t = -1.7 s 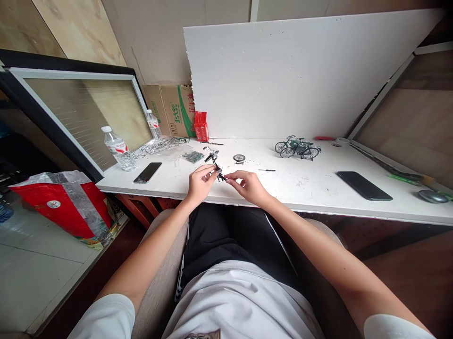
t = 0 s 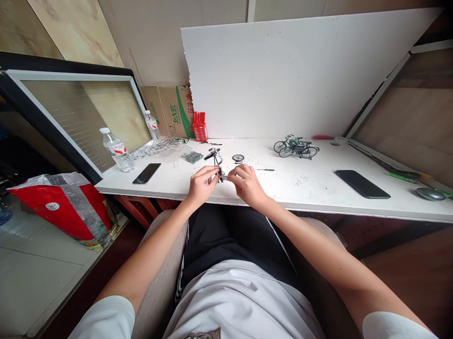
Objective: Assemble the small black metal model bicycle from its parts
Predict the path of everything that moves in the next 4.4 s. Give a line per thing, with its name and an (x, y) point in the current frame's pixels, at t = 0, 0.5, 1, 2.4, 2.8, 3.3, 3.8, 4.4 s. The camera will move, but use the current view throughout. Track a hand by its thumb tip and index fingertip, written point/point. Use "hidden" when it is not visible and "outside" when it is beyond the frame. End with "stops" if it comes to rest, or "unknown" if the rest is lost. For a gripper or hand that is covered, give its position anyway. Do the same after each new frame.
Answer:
right hand: (238, 178)/(224, 182) (228, 177)/(228, 176) (228, 175)/(228, 175) (226, 176)/(227, 173) (225, 176)/(223, 170) (226, 176)/(223, 171) (225, 178)/(222, 171) (223, 181)/(220, 174)

